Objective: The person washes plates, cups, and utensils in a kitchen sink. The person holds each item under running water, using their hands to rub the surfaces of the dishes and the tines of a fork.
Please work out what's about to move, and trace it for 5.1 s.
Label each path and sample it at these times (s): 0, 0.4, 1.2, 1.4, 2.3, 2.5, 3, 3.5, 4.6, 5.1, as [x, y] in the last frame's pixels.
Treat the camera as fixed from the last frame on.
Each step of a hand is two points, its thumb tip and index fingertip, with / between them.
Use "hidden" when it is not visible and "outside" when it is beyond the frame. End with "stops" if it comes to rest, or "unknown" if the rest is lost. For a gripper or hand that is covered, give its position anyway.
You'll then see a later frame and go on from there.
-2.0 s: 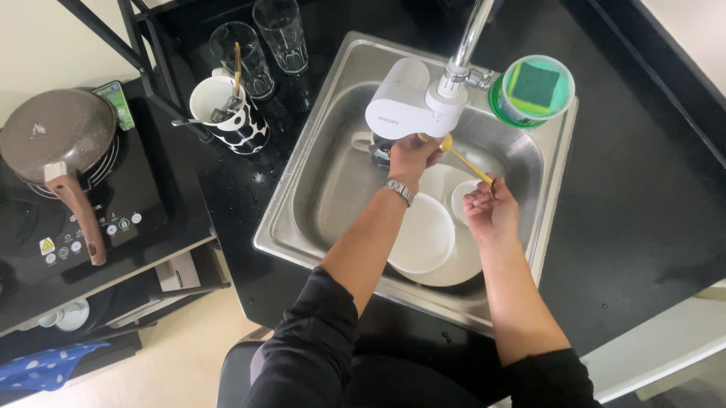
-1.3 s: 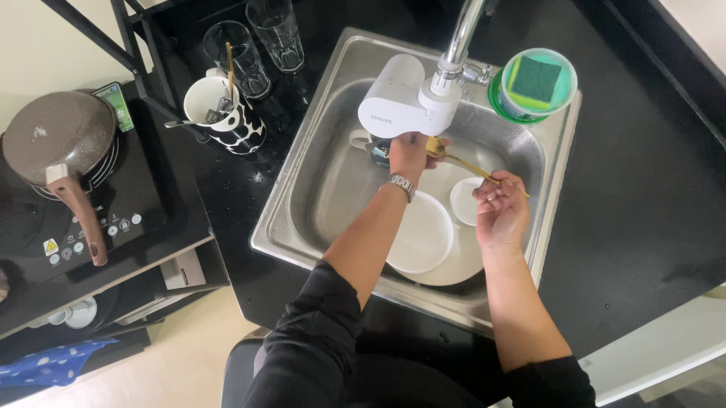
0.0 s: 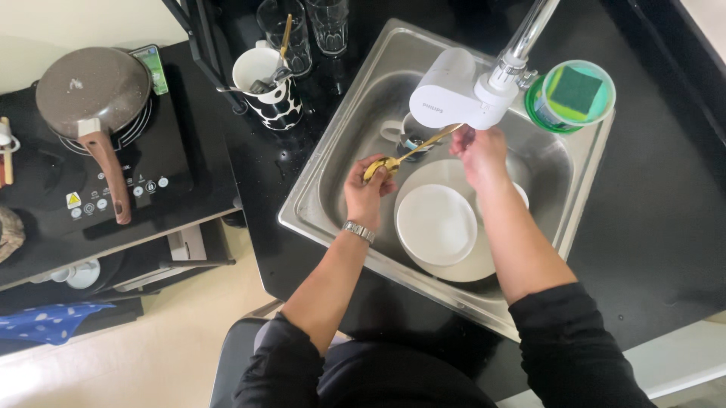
gold spoon: [413, 151] [429, 146] [547, 129] [542, 130] [396, 124] [341, 50] [256, 52] [275, 61] hidden hidden
gold fork: hidden hidden hidden hidden [400, 152] [400, 152] hidden hidden [432, 137] [471, 131]
left hand: [385, 171]/[383, 158] [407, 156]/[407, 143] [487, 119]/[482, 128] [479, 142]/[482, 141] [378, 192]/[373, 174] [381, 195]/[385, 183] [379, 197]/[387, 188] [384, 199]/[391, 191] [383, 202]/[390, 193] [386, 196]/[394, 189]
right hand: [472, 113]/[458, 124] [454, 124]/[449, 128] [550, 121]/[531, 129] [552, 120]/[529, 128] [416, 121]/[409, 121] [373, 44]/[366, 43] [262, 38]/[254, 42] [327, 79]/[321, 64] [437, 125]/[437, 131] [532, 118]/[529, 114]

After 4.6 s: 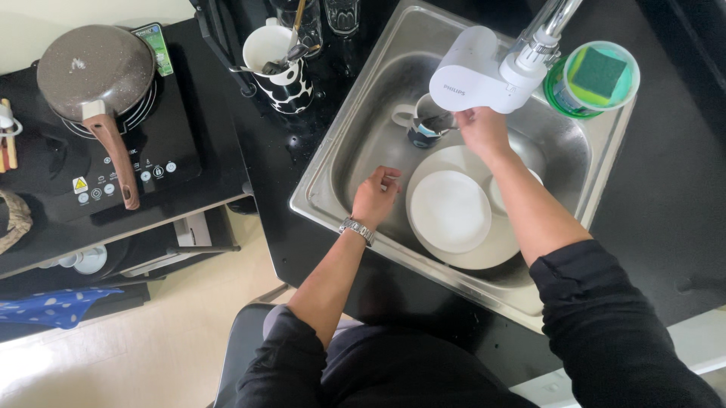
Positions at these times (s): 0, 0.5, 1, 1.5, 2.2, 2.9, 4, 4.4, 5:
gold fork: [449, 121] [490, 115] [522, 136] [542, 145] [528, 137] [535, 144] [528, 148] stops
left hand: [396, 188]/[402, 179] [399, 182]/[407, 175] [502, 118]/[500, 123] [508, 124]/[496, 130] [498, 113]/[497, 117] [500, 115]/[498, 121] [495, 114]/[492, 114] [508, 121]/[503, 124] [497, 111]/[501, 117]
right hand: [452, 108]/[452, 115] [554, 102]/[551, 97] [604, 147]/[582, 146] [582, 166]/[563, 158] [560, 154]/[544, 145] [572, 163]/[556, 156] [555, 161]/[542, 154] [561, 166]/[549, 158] [558, 168]/[541, 161]

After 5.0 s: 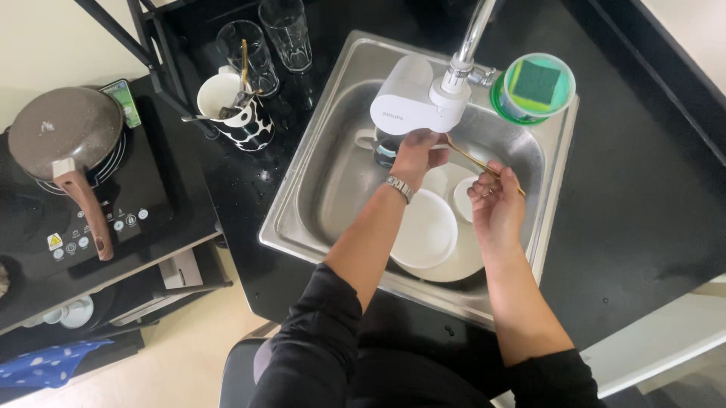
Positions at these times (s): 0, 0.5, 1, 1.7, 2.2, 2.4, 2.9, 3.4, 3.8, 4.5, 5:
gold fork: [474, 162] [468, 159] [470, 161] [469, 160] [472, 167] [479, 162] [487, 164] [431, 144] [394, 147] [410, 149] [387, 151]
left hand: [444, 129]/[450, 133] [446, 127]/[445, 130] [431, 121]/[431, 124] [434, 124]/[432, 126] [427, 124]/[439, 132] [442, 130]/[442, 135] [462, 135]/[454, 140] [396, 140]/[399, 143] [366, 149]/[367, 146] [373, 157]/[373, 152] [355, 163]/[355, 159]
right hand: [511, 175]/[495, 170] [496, 175]/[491, 172] [499, 177]/[495, 177] [501, 178]/[496, 177] [511, 181]/[505, 180] [518, 182]/[511, 177] [527, 190]/[521, 185] [424, 135]/[419, 139] [412, 128]/[413, 132] [407, 142]/[408, 142] [435, 125]/[432, 127]

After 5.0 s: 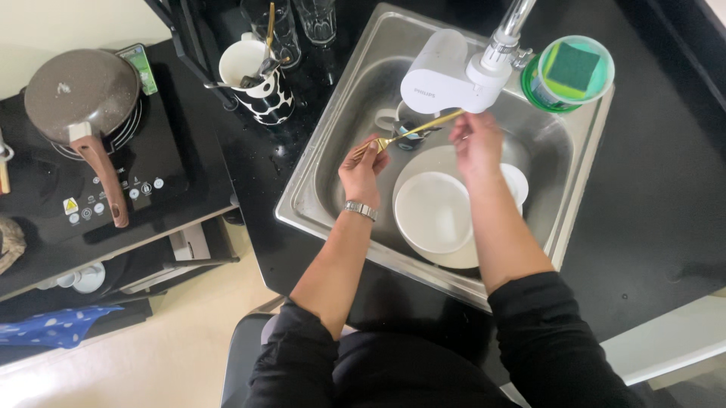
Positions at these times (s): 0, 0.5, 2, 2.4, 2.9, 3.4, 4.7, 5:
left hand: [377, 142]/[377, 138] [379, 146]/[378, 143] [381, 147]/[380, 142] [387, 145]/[385, 141] [378, 153]/[377, 148] [374, 158]/[374, 153] [394, 150]/[393, 145] [409, 141]/[407, 135]
right hand: [462, 107]/[459, 109] [436, 118]/[430, 120] [457, 106]/[459, 112] [451, 113]/[450, 115] [452, 108]/[446, 113] [464, 108]/[442, 114] [473, 105]/[466, 116] [423, 126]/[423, 136]

